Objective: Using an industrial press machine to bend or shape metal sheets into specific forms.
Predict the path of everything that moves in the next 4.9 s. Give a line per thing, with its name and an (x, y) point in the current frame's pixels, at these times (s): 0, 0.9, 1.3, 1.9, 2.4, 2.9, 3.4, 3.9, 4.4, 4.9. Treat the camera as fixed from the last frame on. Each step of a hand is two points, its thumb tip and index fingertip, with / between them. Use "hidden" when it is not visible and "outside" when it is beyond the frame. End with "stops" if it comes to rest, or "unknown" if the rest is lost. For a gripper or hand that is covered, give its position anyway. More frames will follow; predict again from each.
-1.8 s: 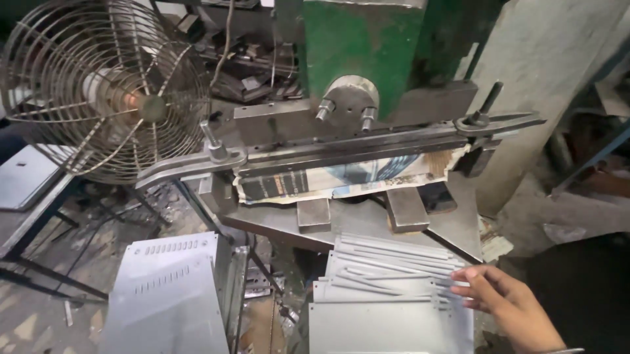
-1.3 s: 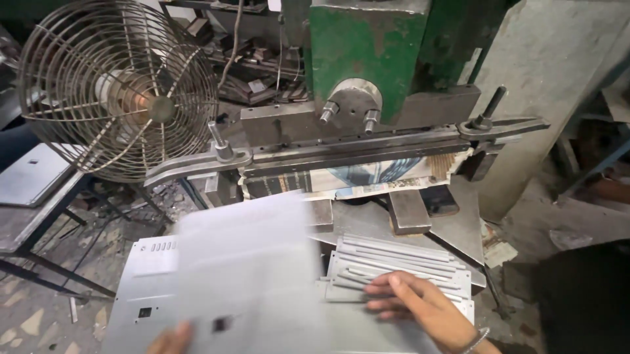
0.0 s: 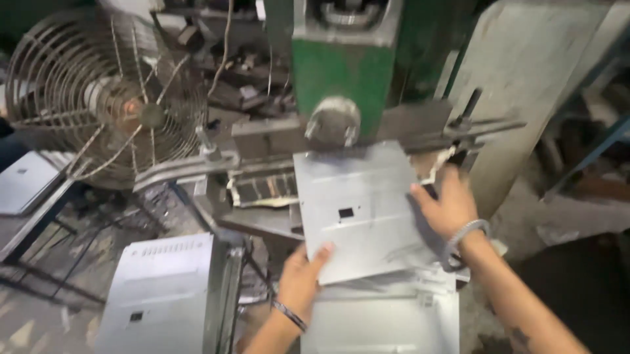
grey vented metal sheet: (362, 210) (371, 208) (371, 208) (370, 214) (377, 268) (365, 339) stops
grey vented metal sheet: (157, 298) (157, 298) (157, 298) (157, 298) (157, 298) (180, 305) (189, 309) (359, 215) (367, 218) (362, 227)
left hand: (330, 247)/(332, 241) (322, 199)/(325, 208) (319, 200)/(325, 200) (322, 207)/(325, 209) (284, 253)/(294, 253) unknown
right hand: (415, 188)/(440, 175) (405, 178)/(413, 185) (402, 175)/(407, 187) (404, 181)/(417, 188) (441, 231)/(436, 235) (457, 271)/(445, 279) (394, 272)/(382, 283) (407, 195)/(415, 199) (408, 196)/(414, 201) (380, 199)/(396, 161)

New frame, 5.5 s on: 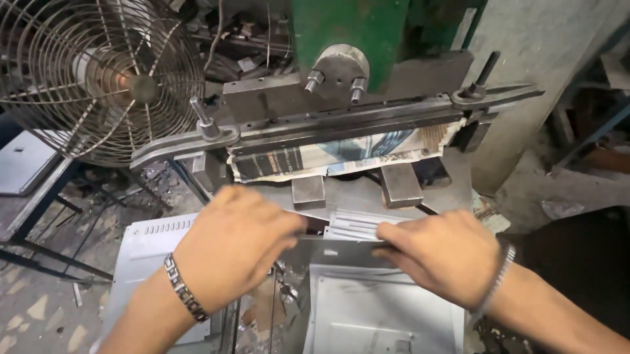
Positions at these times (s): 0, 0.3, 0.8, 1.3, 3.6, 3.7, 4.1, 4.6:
grey vented metal sheet: (335, 250) (370, 211) (366, 229) (369, 177) (383, 306) stops
grey vented metal sheet: (143, 261) (143, 261) (143, 261) (143, 261) (170, 322) (178, 336) (233, 266) (358, 184)
left hand: (287, 243)/(293, 214) (300, 220)/(288, 198) (299, 208)/(309, 205) (313, 155)/(319, 166) (150, 346)/outside outside (181, 289)/(198, 282) (315, 182)/(324, 185)
right hand: (389, 256)/(391, 232) (433, 201)/(423, 207) (413, 221)/(400, 223) (412, 164)/(407, 175) unknown

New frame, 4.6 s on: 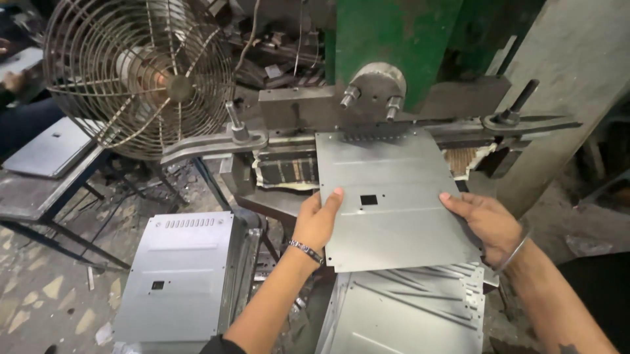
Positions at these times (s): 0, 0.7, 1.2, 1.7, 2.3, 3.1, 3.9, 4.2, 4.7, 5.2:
grey vented metal sheet: (389, 197) (392, 198) (389, 224) (390, 259) (396, 194) (396, 197) (389, 331) stops
grey vented metal sheet: (180, 270) (180, 270) (180, 270) (180, 270) (180, 270) (180, 270) hidden hidden (352, 240) (391, 201)
left hand: (340, 190)/(348, 193) (338, 191)/(347, 192) (339, 275)/(344, 247) (319, 215)/(289, 191) (344, 179)/(346, 181) (339, 189)/(333, 187) unknown
right hand: (446, 196)/(435, 204) (444, 198)/(435, 204) (417, 214)/(433, 156) (421, 224)/(417, 226) (433, 174)/(436, 187) (445, 182)/(440, 186) (501, 281)/(488, 284) (464, 273)/(453, 277) (417, 224)/(399, 235) (436, 184)/(429, 191)

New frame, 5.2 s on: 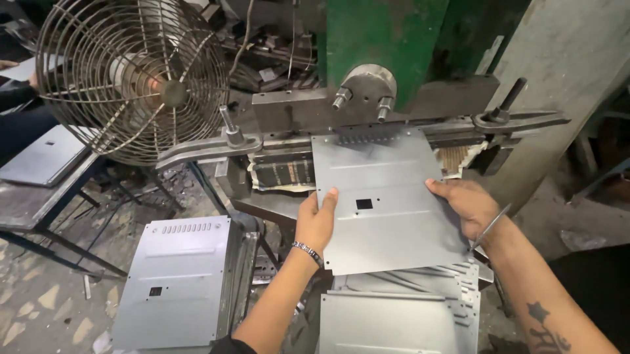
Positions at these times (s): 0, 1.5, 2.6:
left hand: (333, 189)/(338, 194) (318, 179)/(310, 192) (323, 179)/(328, 192)
right hand: (430, 182)/(423, 190) (427, 175)/(418, 180) (428, 166)/(423, 171)

